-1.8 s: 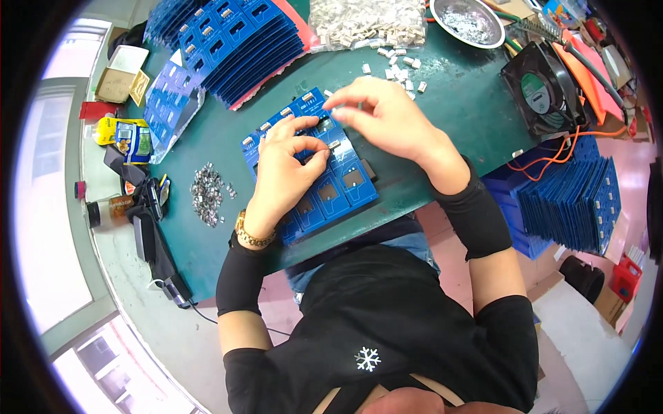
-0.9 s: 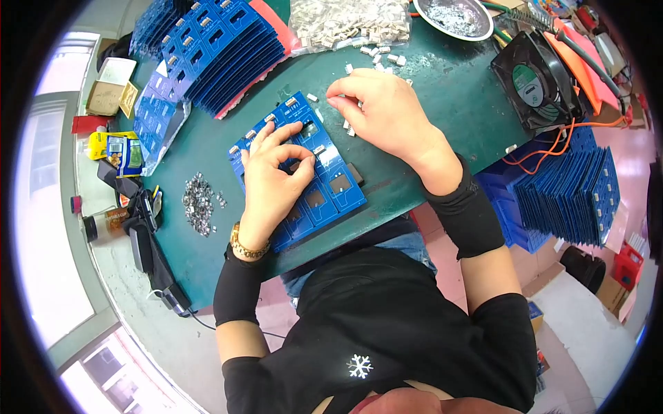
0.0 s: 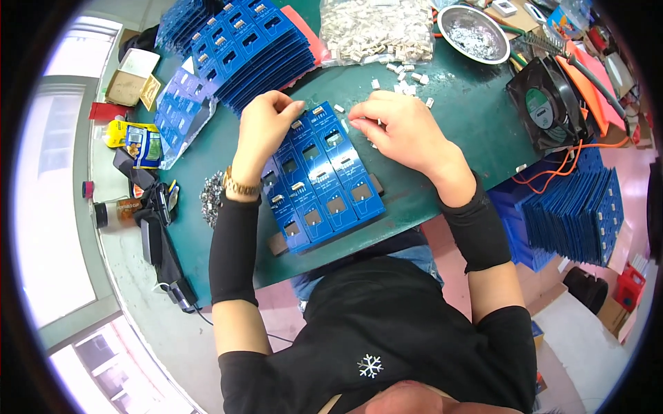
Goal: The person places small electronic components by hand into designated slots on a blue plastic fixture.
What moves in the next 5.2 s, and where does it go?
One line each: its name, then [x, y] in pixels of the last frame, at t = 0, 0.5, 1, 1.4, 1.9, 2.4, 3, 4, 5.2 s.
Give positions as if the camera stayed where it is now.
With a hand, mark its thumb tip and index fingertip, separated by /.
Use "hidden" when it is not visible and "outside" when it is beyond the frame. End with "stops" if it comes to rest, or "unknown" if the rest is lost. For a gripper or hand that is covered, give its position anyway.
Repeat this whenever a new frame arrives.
blue circuit board panel: [317, 177] [317, 177] [317, 177] [317, 177] [317, 177] [317, 177] [317, 177] [314, 181] [317, 108]
small blue and yellow wrapper scrap: [173, 194] [173, 194] [173, 194] [173, 194] [173, 194] [173, 194] [173, 194] [174, 186] [218, 287]
left hand: [299, 107]/[292, 109] [304, 106]/[297, 109] [310, 110]/[306, 109] [304, 108]/[299, 100] [308, 123]/[290, 78] [308, 121]/[276, 72] [313, 125]/[315, 100] [177, 193]/[170, 184] [216, 286]/[214, 285]
right hand: [357, 124]/[355, 120] [360, 129]/[353, 127] [367, 125]/[356, 122] [353, 138]/[351, 133] [355, 141]/[355, 137] [353, 143]/[355, 138] [357, 135]/[354, 128] [387, 193]/[386, 195] [458, 130]/[444, 127]

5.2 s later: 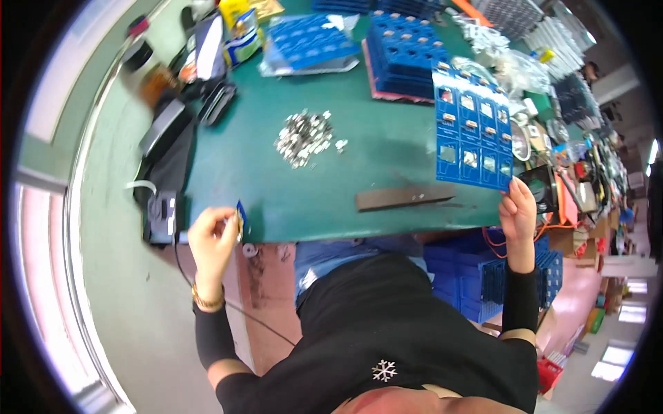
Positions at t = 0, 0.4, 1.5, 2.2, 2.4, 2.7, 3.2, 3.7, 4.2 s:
blue circuit board panel: [473, 129] [433, 38] [416, 40] stops
small blue and yellow wrapper scrap: [241, 219] [256, 201] hidden [340, 173] [408, 182] [466, 229] hidden hidden hidden
left hand: [233, 218]/[233, 216] [249, 206]/[248, 203] unknown
right hand: [514, 182]/[506, 178] [479, 77]/[475, 77] [463, 68]/[457, 70] [458, 86]/[453, 85] [425, 176]/[417, 157] [440, 229]/[440, 215] [502, 393]/[502, 390] [421, 303]/[420, 303] [423, 311]/[422, 310]

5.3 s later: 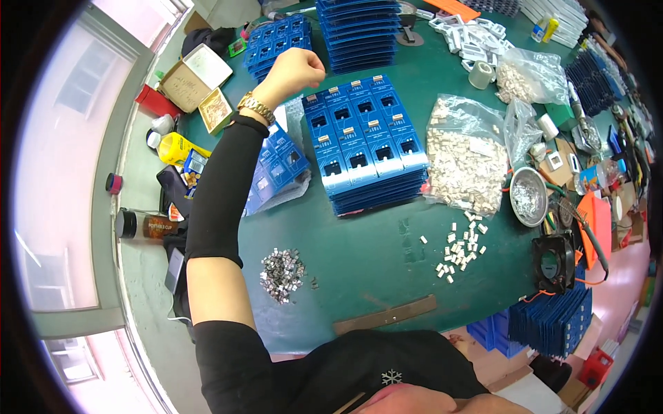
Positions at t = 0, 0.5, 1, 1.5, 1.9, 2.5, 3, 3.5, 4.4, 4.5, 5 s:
blue circuit board panel: [273, 166] [273, 166] [273, 166] [273, 166] [273, 166] [273, 166] [273, 166] [273, 166] [273, 166] [262, 158] [304, 279]
left hand: [323, 75]/[319, 75] [328, 157]/[329, 156] [344, 300]/[341, 299] [317, 287]/[316, 283] [308, 295]/[306, 291] [314, 297]/[314, 293] [316, 296]/[316, 293] [315, 296]/[315, 294] [262, 211]/[254, 182] [255, 202]/[256, 174] [265, 322]/[276, 311]
right hand: [451, 338]/[449, 335] [457, 339]/[446, 334] [358, 306]/[352, 302] [350, 223]/[346, 223] [338, 87]/[338, 85] [336, 91]/[335, 89] [337, 89]/[338, 86] [336, 88]/[337, 86] [338, 112]/[327, 95] [370, 171]/[355, 151] [442, 252]/[440, 246]

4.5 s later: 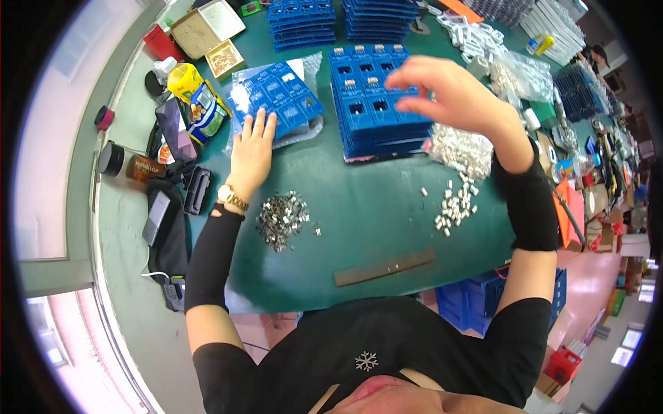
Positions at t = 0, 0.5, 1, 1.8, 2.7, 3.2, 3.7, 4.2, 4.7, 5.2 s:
blue circuit board panel: [276, 100] [320, 223] [376, 249] [381, 245] stops
blue and yellow snack bag: [206, 112] [206, 112] [206, 112] [219, 143] [205, 124] [127, 113] [152, 135] [156, 141] [151, 137] [151, 137]
left hand: [260, 143]/[268, 114] [263, 265]/[281, 247] [370, 309]/[373, 288] [221, 165]/[202, 142] [187, 115]/[184, 115] [117, 88]/[115, 89] [143, 117]/[140, 114] [136, 126]/[134, 126] [121, 114]/[123, 103] [270, 189]/[267, 184]
right hand: [403, 105]/[393, 86] [440, 208]/[439, 202] [421, 186]/[420, 183] [418, 184]/[417, 179] [425, 189]/[424, 184] [428, 190]/[426, 184] [431, 190]/[430, 184] [434, 188]/[434, 183] [429, 193]/[430, 187] [425, 180]/[424, 175]

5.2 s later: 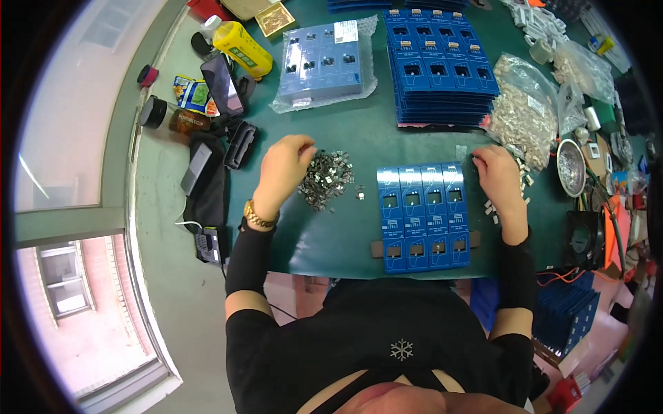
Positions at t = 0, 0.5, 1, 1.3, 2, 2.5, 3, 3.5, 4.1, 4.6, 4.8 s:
small white connector: hidden [416, 170] [382, 169] [381, 169] [385, 183] [392, 181] stops
small white connector: hidden hidden hidden hidden hidden hidden [487, 159] [464, 173] [411, 175] [409, 178] [402, 176]
left hand: [313, 150]/[310, 145] [319, 151]/[318, 149] [310, 141]/[308, 140] [312, 140]/[308, 140] [343, 161]/[342, 158] [367, 173]/[367, 170] [378, 186]/[377, 183] [379, 182]/[377, 179] [342, 154]/[342, 149] [346, 154]/[342, 149] [336, 153]/[332, 146]
right hand: [478, 160]/[477, 154] [423, 172]/[419, 166] [388, 166]/[384, 165] [392, 167]/[386, 164] [399, 184]/[389, 178] [503, 162]/[507, 162] [487, 163]/[489, 156] [468, 178]/[466, 172] [415, 175]/[410, 172] [414, 179]/[411, 176] [407, 177]/[404, 174]

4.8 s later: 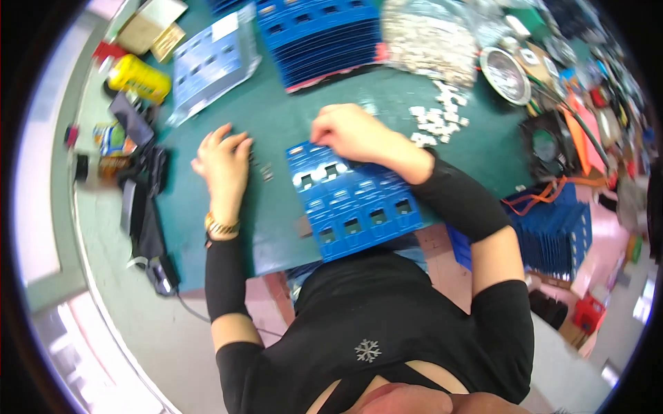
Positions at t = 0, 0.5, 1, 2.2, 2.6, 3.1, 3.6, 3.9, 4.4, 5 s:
small white connector: hidden hidden hidden hidden hidden [360, 118] [345, 129] stops
left hand: [247, 144]/[242, 138] [235, 136]/[229, 137] [247, 137]/[242, 127] [252, 150]/[250, 136] [237, 144]/[236, 141] [274, 129]/[275, 127] [298, 129]/[295, 126] [305, 134]/[304, 130] [310, 136]/[308, 132] [310, 148]/[309, 145]
right hand: [322, 142]/[318, 140] [397, 113]/[397, 105] [379, 97]/[376, 96] [365, 105]/[361, 101] [357, 89]/[356, 85] [365, 119]/[361, 115] [352, 127]/[342, 126] [354, 123]/[342, 122] [356, 127]/[345, 126] [354, 127]/[346, 118]

